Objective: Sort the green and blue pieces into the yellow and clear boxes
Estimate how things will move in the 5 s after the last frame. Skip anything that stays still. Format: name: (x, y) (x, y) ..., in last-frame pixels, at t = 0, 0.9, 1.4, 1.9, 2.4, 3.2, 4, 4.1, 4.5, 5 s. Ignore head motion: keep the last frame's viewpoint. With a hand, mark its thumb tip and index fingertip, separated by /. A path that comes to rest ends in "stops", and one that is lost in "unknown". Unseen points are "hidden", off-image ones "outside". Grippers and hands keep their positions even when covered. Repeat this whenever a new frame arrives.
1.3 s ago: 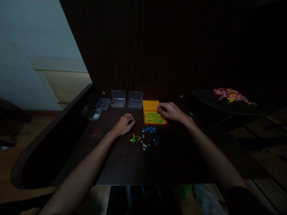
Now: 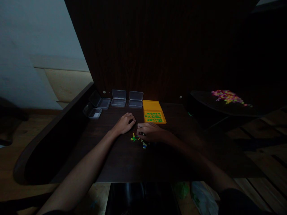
small green piece: (136, 139) (137, 138) (143, 130) (149, 123) (154, 116) (151, 118) stops
right hand: (139, 135)/(140, 137) (138, 137)/(139, 137) (138, 137)/(139, 137) (138, 137)/(137, 136) (154, 117)/(154, 118) (153, 118)/(150, 120) (156, 118)/(151, 119) stops

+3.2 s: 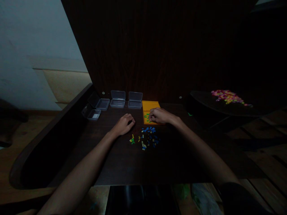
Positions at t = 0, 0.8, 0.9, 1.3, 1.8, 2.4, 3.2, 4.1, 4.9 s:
right hand: (152, 119)/(150, 121) (155, 118)/(150, 120) (155, 118)/(150, 120) (157, 118)/(151, 120) (156, 118)/(151, 119) (136, 144)/(135, 142) (138, 143)/(136, 143) (138, 143)/(137, 142) (135, 144)/(136, 143)

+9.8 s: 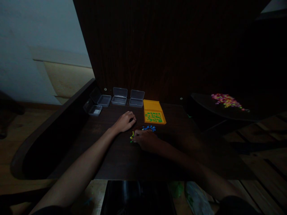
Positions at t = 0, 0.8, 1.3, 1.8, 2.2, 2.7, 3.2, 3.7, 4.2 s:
small green piece: (134, 137) (134, 137) (134, 137) (134, 137) (134, 137) (134, 137) (134, 137) (134, 138) (144, 120)
right hand: (135, 141)/(133, 143) (135, 142)/(133, 141) (135, 142)/(136, 141) (136, 141)/(136, 139) (136, 141)/(137, 140) (135, 141)/(138, 141) (134, 141)/(137, 140) (134, 140)/(136, 140) (144, 121)/(145, 122)

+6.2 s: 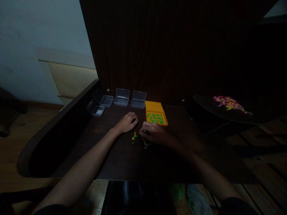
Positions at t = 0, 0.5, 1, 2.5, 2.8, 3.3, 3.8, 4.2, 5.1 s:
small green piece: (135, 137) (135, 137) (135, 137) (149, 118) (149, 117) hidden hidden hidden hidden
small green piece: (133, 143) (133, 143) (133, 143) (133, 143) (133, 143) (133, 143) (132, 142) (149, 119) (151, 118)
right hand: (142, 133)/(141, 134) (153, 115)/(152, 116) (151, 117)/(149, 118) (150, 118)/(149, 120) (151, 117)/(149, 118) (136, 144)/(133, 143) (134, 144)/(135, 145) (150, 120)/(148, 121) (153, 119)/(149, 120)

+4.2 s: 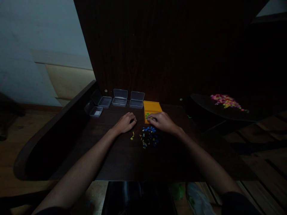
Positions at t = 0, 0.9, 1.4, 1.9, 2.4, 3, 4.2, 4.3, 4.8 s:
left hand: (135, 121)/(136, 123) (135, 121)/(136, 123) (136, 120)/(135, 123) (136, 120)/(135, 123) (134, 125)/(137, 126) (137, 127)/(139, 128) (135, 118)/(136, 116) stops
right hand: (148, 120)/(146, 121) (151, 119)/(148, 120) (161, 127)/(156, 127) (158, 132)/(153, 130) (158, 132)/(152, 127) (158, 133)/(151, 128) (161, 123)/(163, 126) stops

